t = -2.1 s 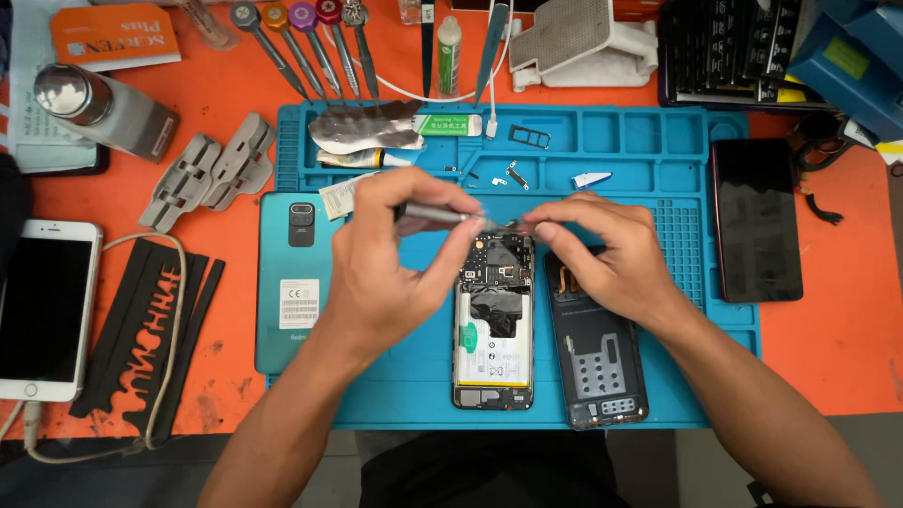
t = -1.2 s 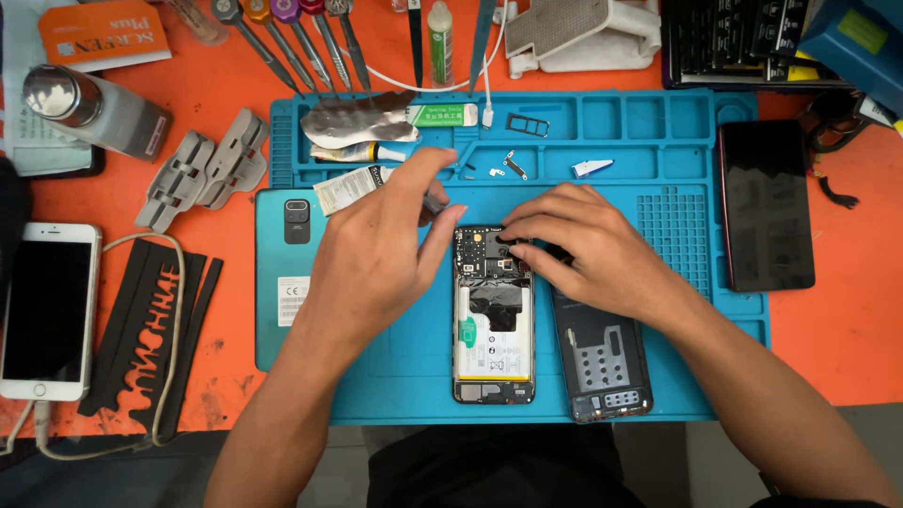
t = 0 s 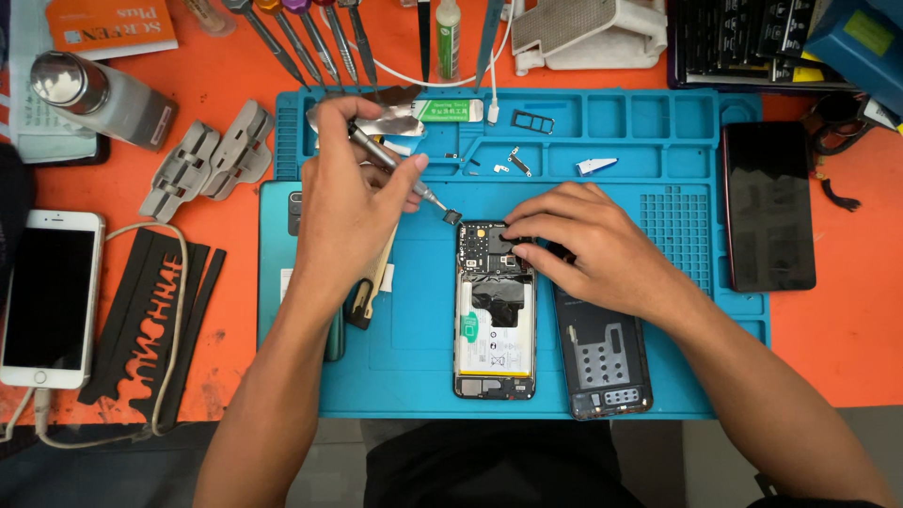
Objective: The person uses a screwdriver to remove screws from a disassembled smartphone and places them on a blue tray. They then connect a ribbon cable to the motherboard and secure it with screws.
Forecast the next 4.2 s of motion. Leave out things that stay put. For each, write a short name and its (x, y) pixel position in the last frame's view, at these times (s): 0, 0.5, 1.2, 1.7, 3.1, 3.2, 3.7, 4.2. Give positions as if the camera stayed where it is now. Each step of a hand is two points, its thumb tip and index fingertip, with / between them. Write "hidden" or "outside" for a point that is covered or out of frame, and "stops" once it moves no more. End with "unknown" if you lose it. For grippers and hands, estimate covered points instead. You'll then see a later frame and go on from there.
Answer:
silver precision screwdriver: (397, 167) (400, 167) (405, 177) (408, 184) hidden hidden hidden hidden
left hand: (424, 157)/(380, 122) (427, 164)/(387, 124) (444, 232)/(471, 203) (434, 197)/(414, 147) (477, 221)/(458, 217) (474, 212)/(459, 213) (466, 217)/(466, 215) (467, 217)/(441, 235)

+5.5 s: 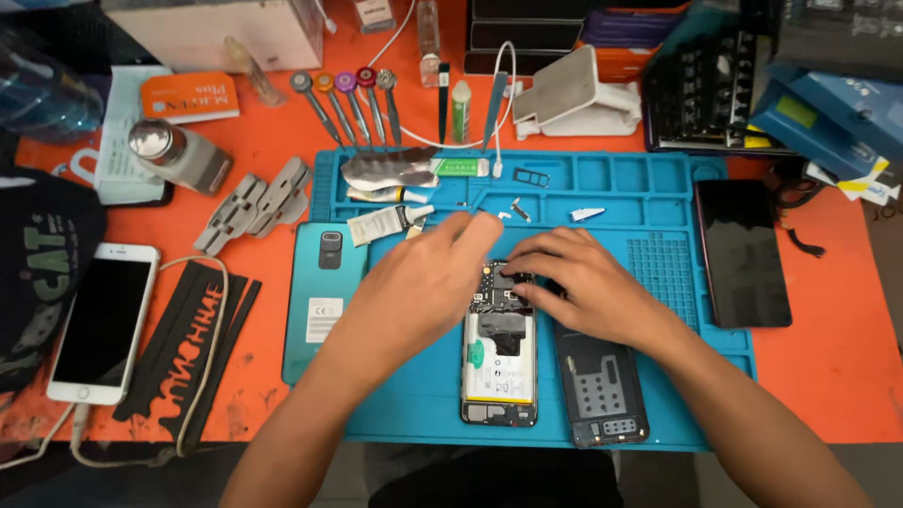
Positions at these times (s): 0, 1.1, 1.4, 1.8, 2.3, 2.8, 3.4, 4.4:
silver precision screwdriver: hidden (455, 229) (459, 230) (466, 244) (486, 262) (455, 229) (446, 221) (466, 229)
small dark rectangular phone component: hidden (525, 265) (520, 259) (517, 263) (518, 263) (519, 263) (507, 248) (526, 259)
left hand: (471, 247)/(479, 258) (470, 242)/(438, 192) (480, 242)/(445, 196) (495, 251)/(464, 218) (501, 264)/(497, 241) (485, 240)/(448, 203) (466, 224)/(432, 190) (485, 235)/(450, 199)
right hand: (516, 286)/(507, 274) (530, 268)/(516, 252) (530, 267)/(523, 252) (532, 264)/(522, 250) (523, 267)/(521, 270) (532, 264)/(531, 266) (537, 249)/(526, 246) (525, 265)/(517, 246)

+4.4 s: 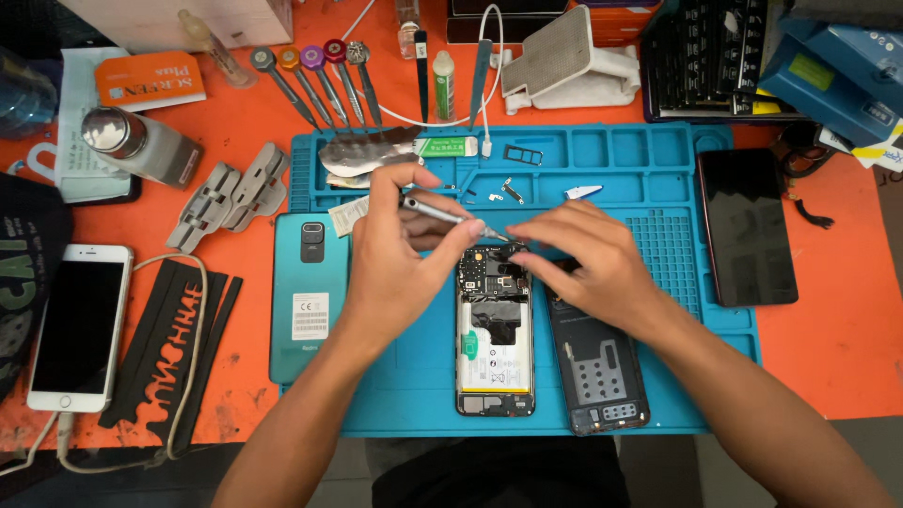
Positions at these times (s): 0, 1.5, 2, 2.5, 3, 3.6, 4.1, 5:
silver precision screwdriver: (450, 217) (432, 215) (433, 214) (436, 216) (438, 218) (438, 215) (455, 225) (482, 236)
small dark rectangular phone component: (516, 246) (494, 230) (492, 232) (495, 236) (495, 239) (503, 243) (525, 251) hidden
left hand: (472, 223)/(431, 185) (457, 214)/(417, 193) (454, 215)/(417, 190) (457, 218)/(423, 191) (458, 220)/(424, 192) (461, 221)/(424, 186) (482, 232)/(439, 197) (499, 244)/(462, 233)
right hand: (516, 251)/(507, 232) (544, 208)/(536, 207) (547, 224)/(535, 222) (558, 218)/(544, 203) (564, 214)/(554, 208) (570, 225)/(556, 223) (517, 255)/(520, 250) (544, 243)/(529, 237)

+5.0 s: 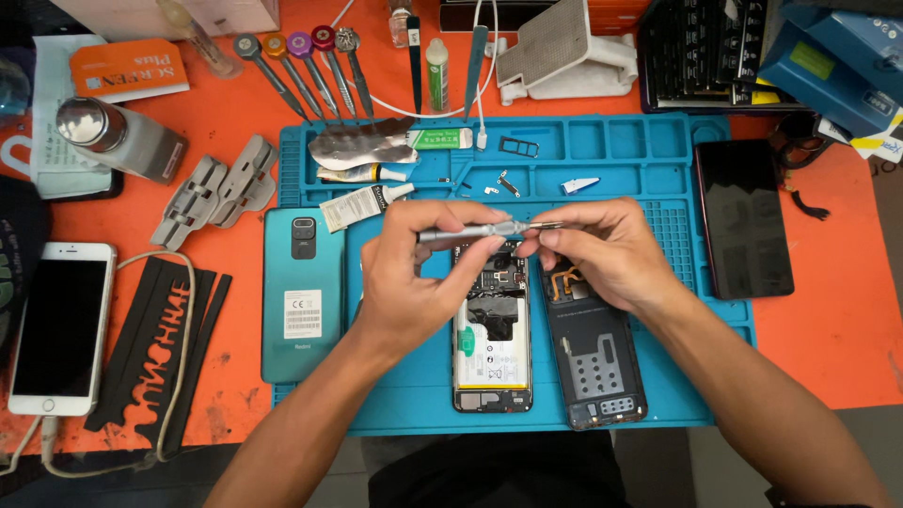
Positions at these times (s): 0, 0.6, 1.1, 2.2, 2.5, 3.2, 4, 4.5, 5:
silver precision screwdriver: (480, 231) (508, 248) (449, 210) (452, 213) (459, 222) (453, 222) (456, 221) (426, 236) (449, 248)
left hand: (497, 239)/(458, 228) (509, 250)/(491, 251) (468, 218)/(412, 192) (469, 218)/(414, 193) (481, 229)/(433, 208) (477, 224)/(434, 207) (476, 227)/(444, 202) (457, 240)/(442, 202) (467, 251)/(471, 218)
right hand: (542, 237)/(527, 231) (548, 249)/(532, 239) (542, 233)/(548, 220) (540, 227)/(543, 218) (544, 218)/(542, 219) (545, 216)/(539, 216) (537, 225)/(525, 225) (510, 261)/(497, 237) (508, 271)/(497, 256)

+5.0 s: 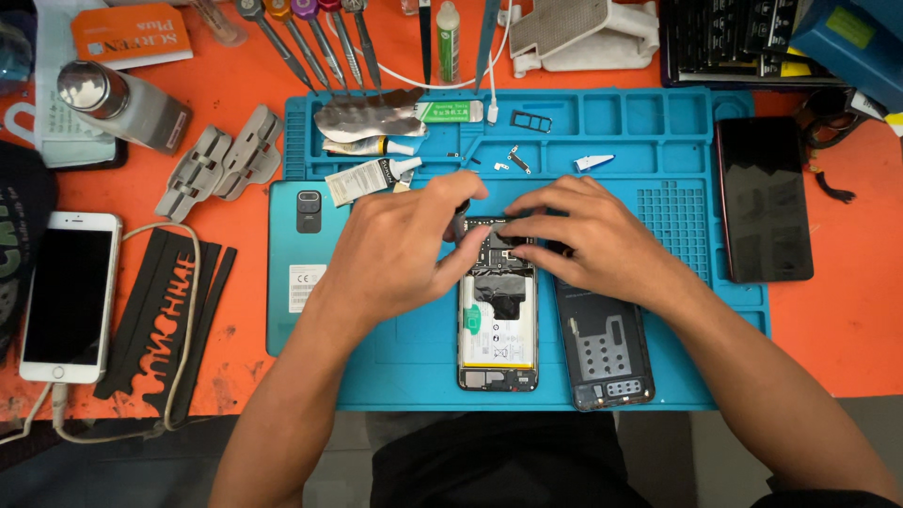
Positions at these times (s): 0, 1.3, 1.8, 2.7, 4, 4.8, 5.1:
silver precision screwdriver: (459, 220) hidden hidden hidden (458, 205) (438, 212) (442, 212)
left hand: (477, 224)/(482, 189) (477, 265)/(445, 243) (453, 265)/(439, 265) (459, 261)/(446, 253) (484, 215)/(454, 190) (465, 222)/(440, 186) (469, 230)/(450, 196)
right hand: (518, 248)/(507, 232) (516, 254)/(498, 235) (517, 253)/(497, 232) (570, 204)/(567, 192) (527, 237)/(538, 222) (526, 258)/(511, 244) (527, 258)/(515, 250)

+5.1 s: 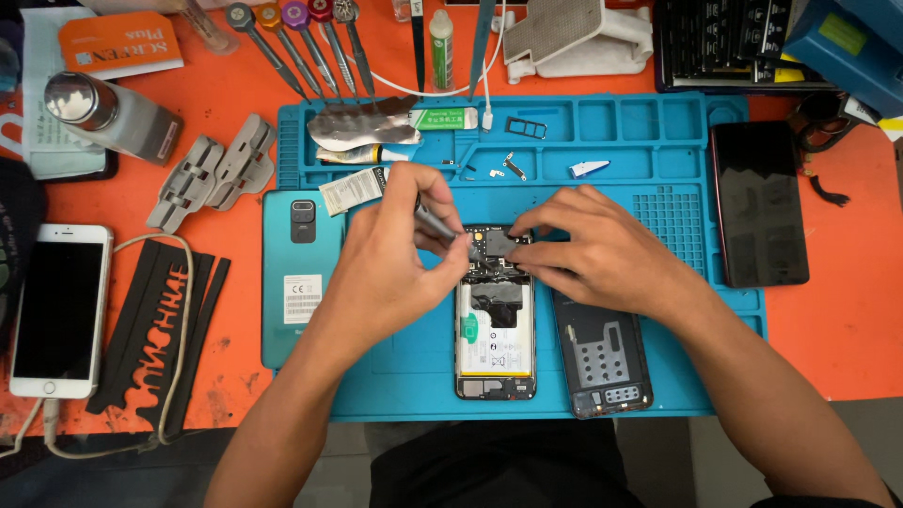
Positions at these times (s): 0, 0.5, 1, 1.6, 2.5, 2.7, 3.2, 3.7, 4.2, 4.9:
silver precision screwdriver: (437, 224) (454, 242) hidden hidden (498, 246) (461, 234) (466, 216) (469, 218) (472, 217) (443, 210)
left hand: (465, 242)/(445, 208) (474, 260)/(470, 225) (475, 284)/(498, 283) (509, 269)/(483, 272) (478, 286)/(501, 280) (498, 270)/(480, 259) (493, 224)/(443, 207) (492, 227)/(449, 210) (498, 229)/(455, 198) (488, 224)/(449, 176)
right hand: (524, 267)/(512, 258) (525, 264)/(513, 255) (560, 238)/(557, 249) (598, 201)/(586, 195) (565, 221)/(569, 216) (557, 226)/(551, 201) (559, 232)/(565, 191) (556, 230)/(565, 194) (558, 224)/(561, 195) (586, 256)/(582, 245)

